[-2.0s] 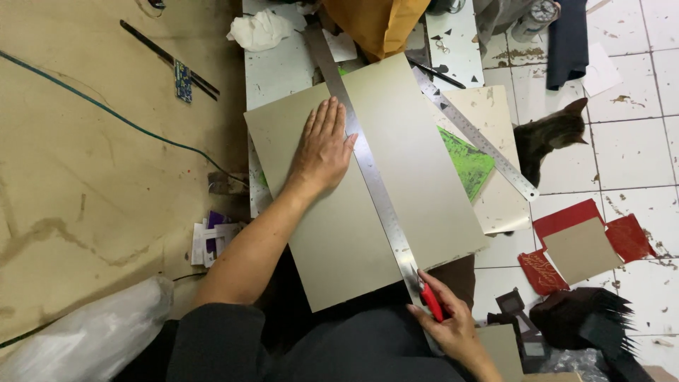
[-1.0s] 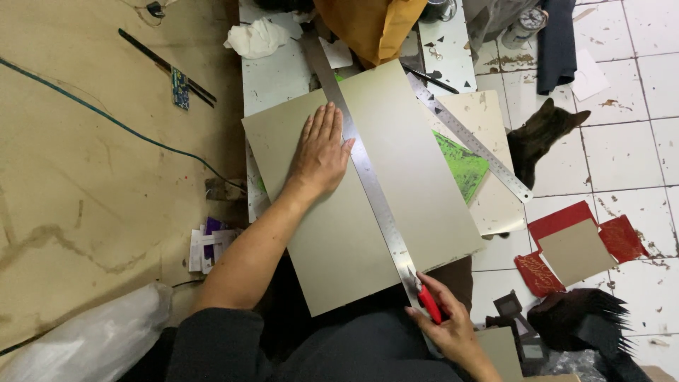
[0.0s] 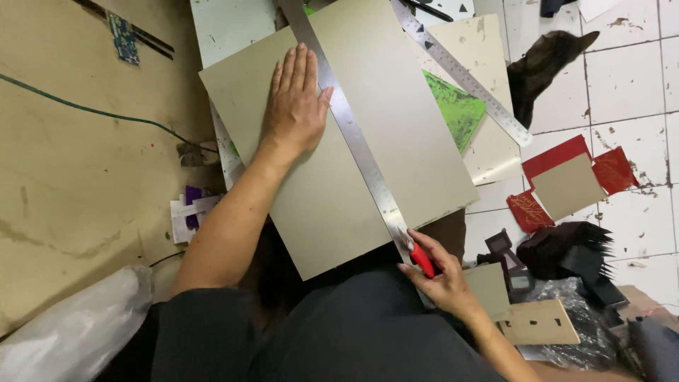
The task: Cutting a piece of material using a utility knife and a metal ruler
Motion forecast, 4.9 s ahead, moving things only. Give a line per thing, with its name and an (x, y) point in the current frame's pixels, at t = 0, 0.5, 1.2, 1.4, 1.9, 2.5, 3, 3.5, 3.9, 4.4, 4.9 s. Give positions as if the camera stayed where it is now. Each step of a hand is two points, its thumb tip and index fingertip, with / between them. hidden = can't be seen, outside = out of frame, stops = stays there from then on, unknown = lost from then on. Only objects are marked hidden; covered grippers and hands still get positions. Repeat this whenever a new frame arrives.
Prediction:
left hand: (331, 88)/(310, 51) (331, 87)/(311, 50) (332, 86)/(311, 50) (332, 87)/(311, 50) (332, 86)/(311, 50) (333, 86)/(312, 49) (334, 87)/(313, 50) (336, 88)/(318, 52) (342, 96)/(318, 54) (357, 123)/(321, 58) (360, 130)/(321, 58)

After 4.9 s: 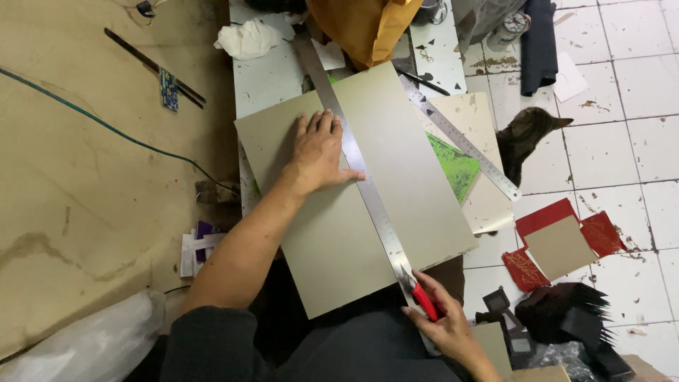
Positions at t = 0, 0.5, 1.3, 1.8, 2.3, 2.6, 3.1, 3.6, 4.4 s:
red utility knife: (423, 300) (425, 299) (446, 232) (363, 113) (344, 93) (341, 95) (375, 174) (426, 295) (446, 230)
left hand: (367, 179)/(337, 118) (367, 178)/(337, 118) (370, 188)/(340, 125) (366, 191)/(339, 123) (369, 198)/(335, 132) (369, 197)/(340, 127) stops
right hand: (406, 310)/(413, 272) (406, 309)/(413, 270) (440, 257)/(446, 219) (372, 138)/(367, 110) (355, 123)/(348, 92) (353, 125)/(344, 94) (393, 211)/(377, 170) (442, 352)/(434, 297) (457, 277)/(451, 226)

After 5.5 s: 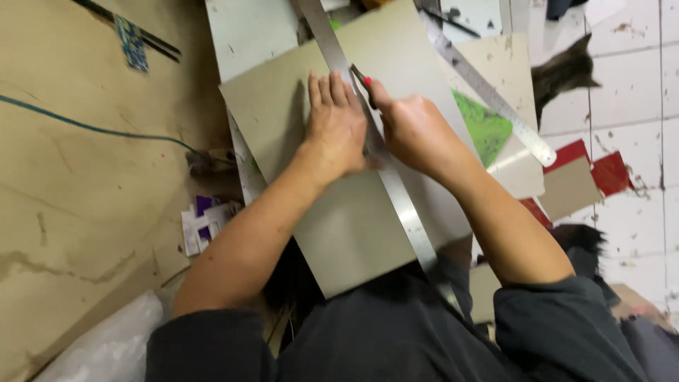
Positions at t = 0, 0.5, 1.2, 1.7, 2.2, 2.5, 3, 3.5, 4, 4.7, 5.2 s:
red utility knife: (367, 85) (449, 260) (454, 276) (453, 271) (461, 277) (479, 203) (350, 33) (364, 74) (448, 257) (455, 270) (512, 249)
right hand: (397, 124)/(369, 83) (467, 315)/(457, 261) (474, 332)/(464, 280) (478, 327)/(463, 276) (491, 334)/(472, 279) (488, 249)/(483, 199) (364, 72)/(350, 33) (387, 110)/(367, 80) (467, 308)/(457, 259) (471, 323)/(463, 274) (512, 295)/(515, 248)

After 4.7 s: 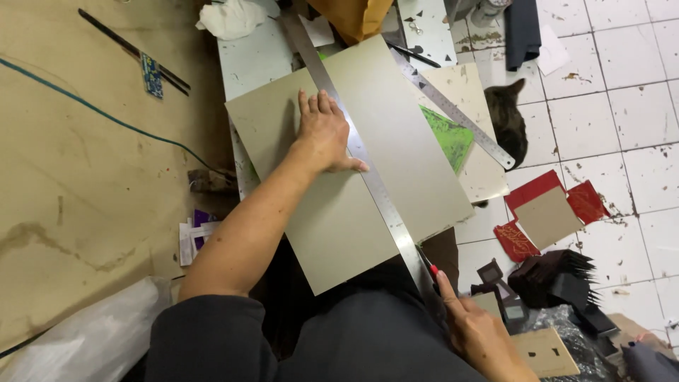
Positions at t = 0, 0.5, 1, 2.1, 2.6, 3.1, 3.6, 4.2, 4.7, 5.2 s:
red utility knife: (434, 272) (473, 230) (362, 96) (328, 72) (405, 215) (430, 266) (448, 258) (337, 69) (327, 64) (398, 200)
right hand: (453, 324)/(441, 273) (479, 274)/(475, 229) (370, 123)/(363, 89) (345, 96)/(334, 77) (428, 254)/(409, 211) (453, 319)/(439, 267) (476, 301)/(453, 254) (351, 96)/(337, 74) (342, 90)/(332, 74) (422, 236)/(404, 198)

